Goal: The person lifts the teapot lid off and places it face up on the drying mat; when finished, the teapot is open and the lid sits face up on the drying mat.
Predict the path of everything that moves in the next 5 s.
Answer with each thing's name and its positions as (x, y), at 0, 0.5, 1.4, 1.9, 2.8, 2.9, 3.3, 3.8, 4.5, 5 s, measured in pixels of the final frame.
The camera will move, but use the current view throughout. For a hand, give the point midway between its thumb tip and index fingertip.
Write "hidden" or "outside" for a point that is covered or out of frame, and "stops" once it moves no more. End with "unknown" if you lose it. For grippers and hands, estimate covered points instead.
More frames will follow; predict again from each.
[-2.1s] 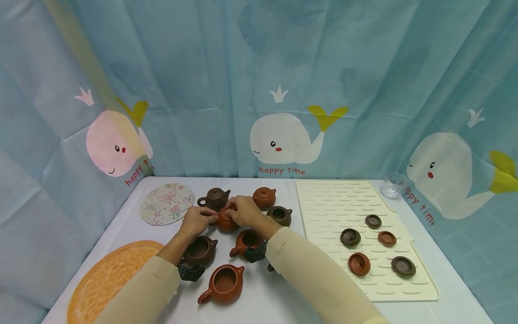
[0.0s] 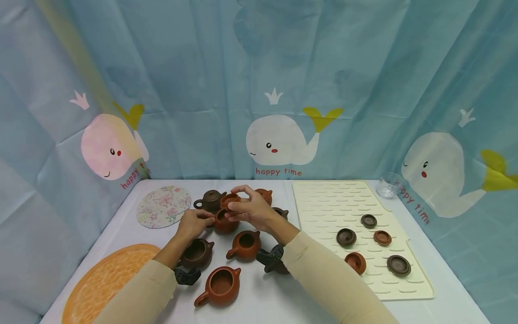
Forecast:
red clay teapot lid: (231, 202) (237, 197) (270, 187) (292, 188) (328, 194) (330, 194) (336, 201) (336, 209) (335, 213) (334, 213)
right hand: (224, 198) (230, 196) (261, 189) (285, 189) (322, 195) (324, 195) (330, 202) (331, 210) (330, 215) (333, 207)

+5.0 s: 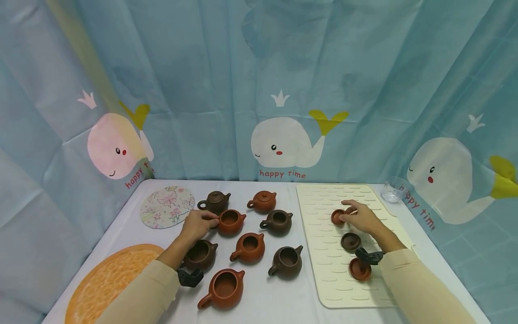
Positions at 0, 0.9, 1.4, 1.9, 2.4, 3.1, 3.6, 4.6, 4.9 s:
left hand: (211, 221) (207, 205) (214, 193) (232, 186) (244, 187) (247, 192) (249, 198) stops
right hand: (337, 210) (351, 174) (333, 164) (307, 159) (282, 171) (266, 185) (260, 192) stops

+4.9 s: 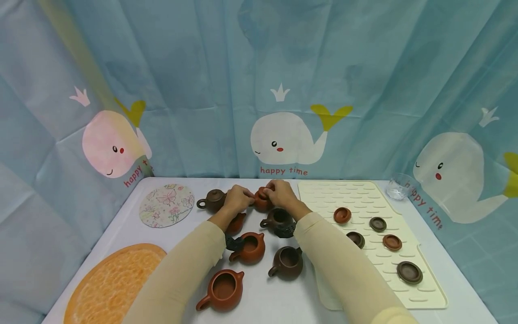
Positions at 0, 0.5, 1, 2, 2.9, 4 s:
small red clay teapot lid: (264, 192) (270, 181) (274, 177) (298, 173) (343, 174) (372, 198)
right hand: (260, 192) (267, 179) (273, 172) (291, 173) (335, 174) (365, 199)

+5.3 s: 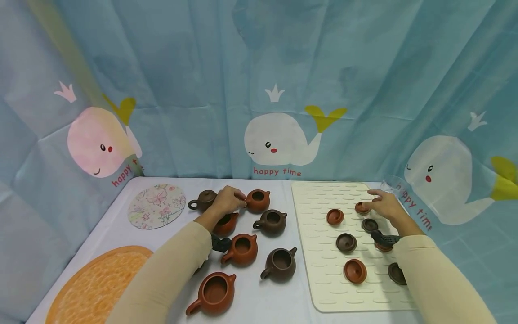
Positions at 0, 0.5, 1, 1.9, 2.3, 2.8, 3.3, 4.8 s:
left hand: (240, 203) (234, 192) (214, 181) (186, 193) (188, 199) stops
right hand: (363, 198) (361, 181) (345, 170) (314, 167) (295, 165) (266, 166) (234, 178) (198, 191)

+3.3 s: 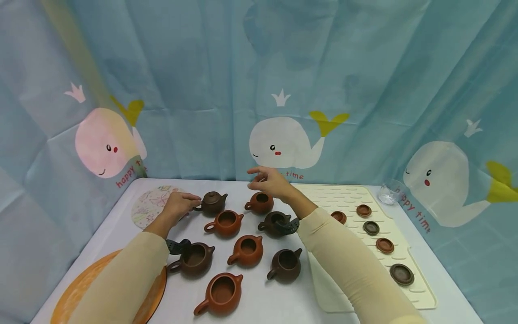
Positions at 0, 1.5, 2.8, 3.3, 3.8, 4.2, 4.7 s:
dark brown teapot lid: (212, 197) (212, 197) (212, 190) (219, 182) (231, 182) (238, 182) (257, 180)
right hand: (242, 180) (204, 192) (208, 188) (215, 175) (224, 173) (231, 169) (245, 174)

